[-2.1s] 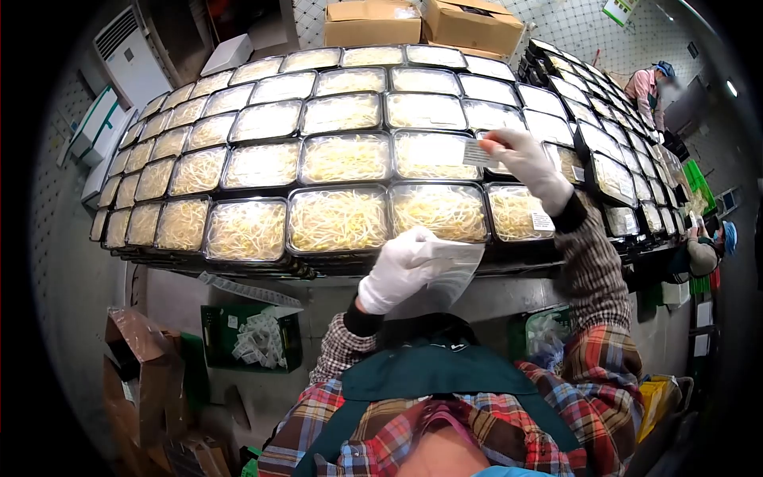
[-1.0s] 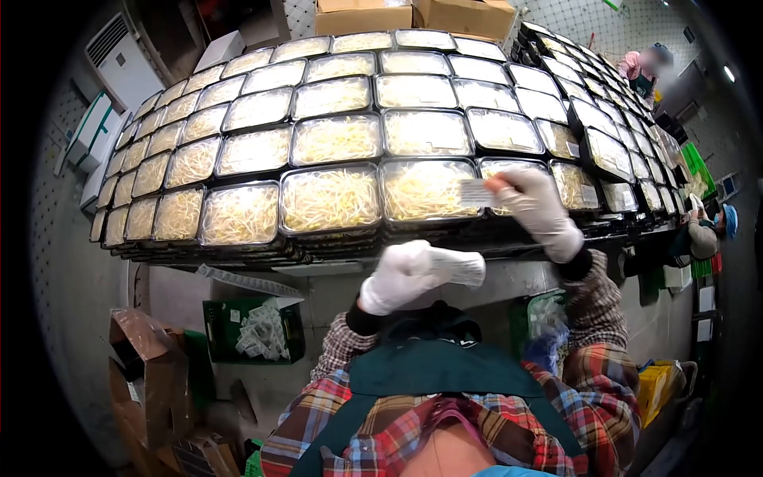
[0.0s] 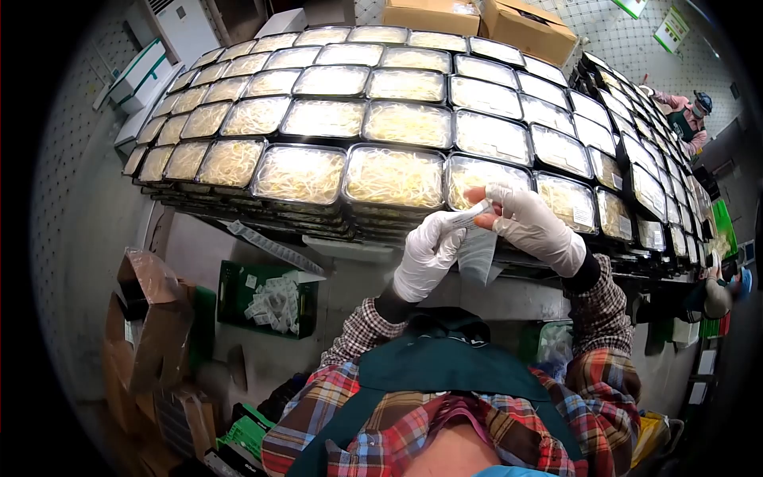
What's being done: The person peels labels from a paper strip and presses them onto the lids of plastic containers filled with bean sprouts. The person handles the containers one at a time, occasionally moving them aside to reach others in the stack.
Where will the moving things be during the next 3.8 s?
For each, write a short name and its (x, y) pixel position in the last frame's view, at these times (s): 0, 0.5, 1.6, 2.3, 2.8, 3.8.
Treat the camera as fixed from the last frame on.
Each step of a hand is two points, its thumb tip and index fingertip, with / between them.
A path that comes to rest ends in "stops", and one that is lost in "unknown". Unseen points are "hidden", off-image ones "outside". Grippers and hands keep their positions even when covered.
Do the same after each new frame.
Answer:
paper label strip: (476, 238) (425, 254) (493, 254) (479, 238) (397, 229) (361, 208)
white printed label: (473, 211) (429, 163) (412, 187) stops
white printed label: hidden hidden (517, 192) (477, 228) (440, 120) hidden
left hand: (463, 229)/(466, 218) (409, 261)/(408, 243) (476, 246)/(485, 236) (473, 244)/(485, 221) (370, 233)/(370, 220) (345, 191)/(344, 183)
right hand: (478, 227)/(474, 205) (442, 158)/(439, 160) (527, 190)/(531, 191) (492, 235)/(494, 223) (439, 113)/(443, 118) (367, 173)/(364, 164)

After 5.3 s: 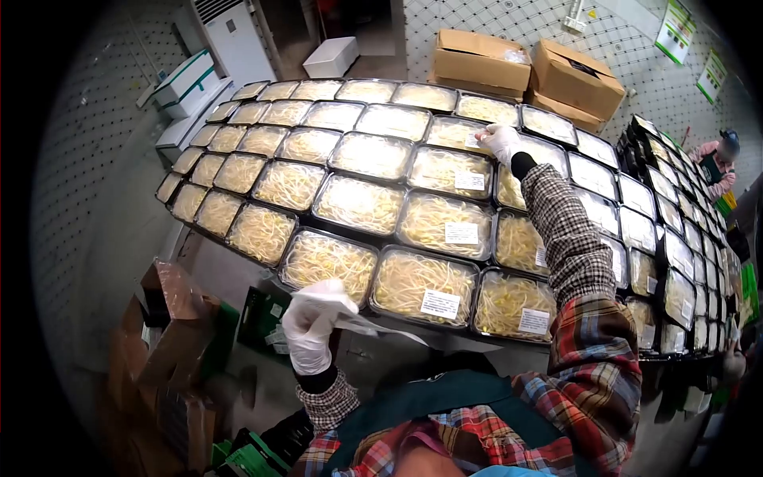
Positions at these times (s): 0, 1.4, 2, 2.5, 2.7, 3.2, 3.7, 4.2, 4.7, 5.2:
paper label strip: (355, 320) (304, 378) (361, 318) (290, 359) (302, 342) (297, 335) (328, 317) (259, 308) (282, 308) (290, 309)
white printed label: hidden (495, 113) (456, 130) hidden hidden hidden hidden hidden hidden hidden
white printed label: hidden hidden (373, 308) (340, 270) (319, 289) (339, 280) stops
white printed label: hidden hidden hidden hidden hidden (306, 315) (292, 257) (368, 216) stops
white printed label: hidden hidden hidden hidden hidden hidden hidden hidden (290, 282) (348, 177)
left hand: (334, 309)/(328, 289) (230, 396)/(226, 379) (357, 309)/(356, 308) (280, 361)/(295, 341) (293, 336)/(296, 325) (293, 327)/(300, 316) (321, 325)/(326, 307) (246, 299)/(246, 283) (276, 280)/(286, 287) (278, 298)/(284, 291)
right hand: (476, 136)/(483, 135) (497, 114)/(504, 113) (381, 323)/(376, 295) (335, 280)/(340, 276) (325, 284)/(337, 280) (301, 329)/(302, 317) (295, 265)/(291, 258) (364, 210)/(375, 201) (287, 282)/(277, 278) (345, 168)/(349, 166)

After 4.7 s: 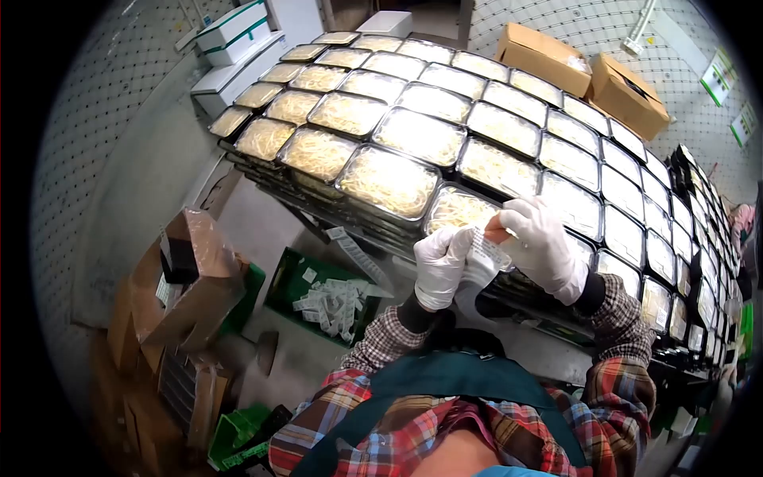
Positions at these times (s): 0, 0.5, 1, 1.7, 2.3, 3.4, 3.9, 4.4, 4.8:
paper label strip: (477, 265) (471, 267) (425, 249) (473, 256) (375, 268) (471, 276) (463, 265) (489, 232) (439, 253)
white printed label: (482, 236) (514, 144) (515, 134) stops
white printed label: hidden hidden hidden hidden hidden hidden hidden (569, 192) (566, 87)
left hand: (468, 233)/(470, 242) (456, 254)/(464, 247) (411, 239)/(406, 217) (463, 248)/(466, 230) (321, 242)/(317, 227) (471, 255)/(475, 252) (459, 241)/(461, 238) (479, 201)/(479, 200) (418, 245)/(423, 245)
right hand: (499, 234)/(498, 228) (520, 135)/(518, 134) (521, 130)/(526, 123) (532, 103)/(528, 102) (524, 105)/(534, 105) (535, 107)/(534, 105) (530, 97)/(529, 96) (500, 209)/(492, 195) (561, 85)/(564, 91)

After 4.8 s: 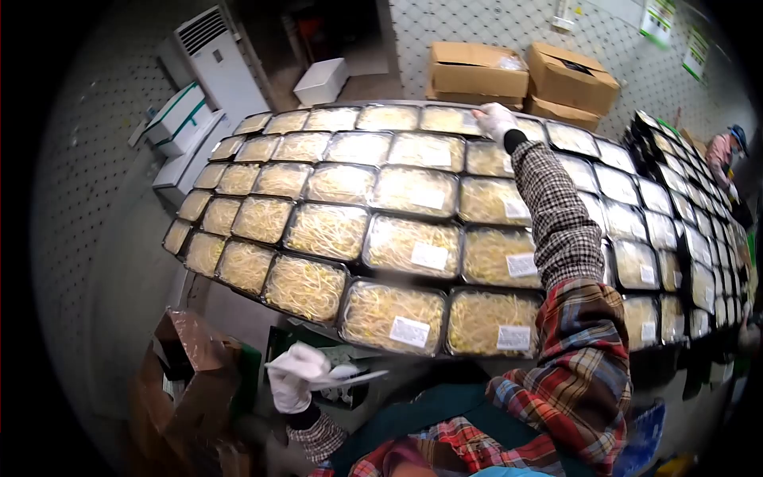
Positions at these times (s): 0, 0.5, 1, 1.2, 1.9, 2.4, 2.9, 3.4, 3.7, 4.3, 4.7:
paper label strip: (328, 377) (333, 367) (331, 368) (336, 367) (336, 370) (331, 352) (308, 369) (248, 362) (284, 355) (246, 354) (292, 341)
white printed label: (472, 117) (459, 122) (461, 121) (460, 122) (461, 122) (368, 166) hidden hidden hidden hidden hidden
white printed label: hidden hidden hidden hidden hidden (335, 323) (317, 288) (321, 299) stops
white printed label: hidden hidden hidden hidden hidden hidden hidden hidden (271, 333) (320, 245) (312, 248)
left hand: (304, 377)/(314, 371) (308, 355)/(302, 338) (307, 360)/(298, 342) (311, 359)/(302, 343) (311, 354)/(309, 342) (319, 328)/(325, 345) (309, 370)/(315, 361) (240, 349)/(242, 337) (277, 336)/(284, 335) (235, 341)/(238, 327) (287, 324)/(291, 320)
right hand: (471, 112)/(478, 116) (465, 122)/(473, 117) (468, 120)/(483, 121) (466, 116)/(477, 120) (474, 121)/(483, 117) (332, 326)/(334, 323) (300, 295)/(310, 293) (310, 296)/(315, 284) (282, 337)/(286, 331) (330, 233)/(334, 223) (288, 316)/(291, 313)

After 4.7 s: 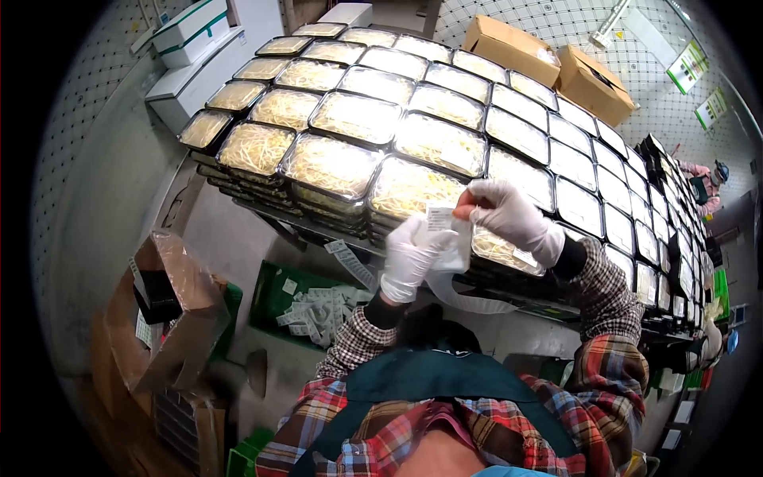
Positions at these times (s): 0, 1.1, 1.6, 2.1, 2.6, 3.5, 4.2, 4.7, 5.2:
paper label strip: (449, 248) (426, 222) (437, 213) (414, 218) (425, 219) (476, 224) (406, 208) (470, 198) (387, 237)
white printed label: (441, 218) (465, 112) (473, 111) (475, 104) (461, 111) stops
white printed label: hidden hidden hidden hidden hidden (459, 131) (471, 88) stops
white printed label: hidden hidden hidden hidden hidden hidden hidden (451, 166) (488, 70)
left hand: (447, 228)/(444, 225) (414, 202)/(416, 192) (423, 192)/(425, 189) (401, 196)/(402, 196) (408, 197)/(410, 199) (467, 197)/(466, 191) (393, 192)/(375, 168) (453, 176)/(448, 173) (345, 221)/(334, 208)
right hand: (460, 216)/(460, 213) (473, 101)/(472, 98) (480, 101)/(477, 100) (473, 90)/(473, 95) (464, 109)/(466, 109) (471, 129)/(461, 123) (474, 89)/(483, 84) (474, 163)/(465, 157) (492, 67)/(499, 71)

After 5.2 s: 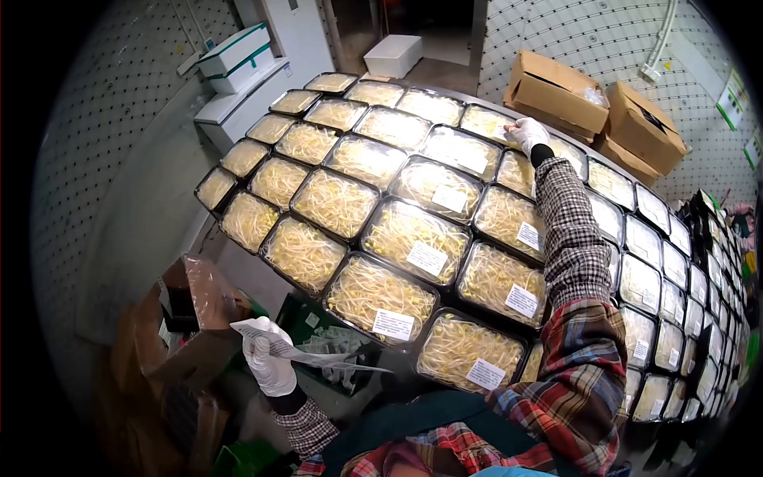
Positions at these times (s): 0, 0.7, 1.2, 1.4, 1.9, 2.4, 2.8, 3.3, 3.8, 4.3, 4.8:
paper label strip: (304, 354) (358, 334) (287, 351) (254, 342) (284, 320) (314, 329) (243, 321) (275, 330) (241, 333) (238, 320) (271, 329)
white printed label: hidden hidden hidden hidden hidden (303, 232) (351, 211) stops
white printed label: hidden hidden hidden hidden hidden hidden hidden (278, 288) (368, 169) (371, 172) (381, 170)
left hand: (262, 340)/(264, 321) (344, 325)/(349, 317) (288, 353)/(295, 340) (253, 336)/(251, 307) (282, 309)/(280, 292) (312, 330)/(320, 319) (242, 329)/(246, 304) (263, 302)/(267, 293) (221, 320)/(226, 301) (220, 307)/(216, 291) (253, 292)/(261, 285)
right hand: (505, 128)/(515, 132) (370, 277)/(364, 267) (311, 260)/(320, 257) (300, 263)/(310, 260) (289, 286)/(285, 271) (287, 239)/(282, 235) (331, 208)/(344, 207) (262, 302)/(256, 293) (362, 163)/(374, 170) (367, 169)/(386, 155) (261, 284)/(257, 272)

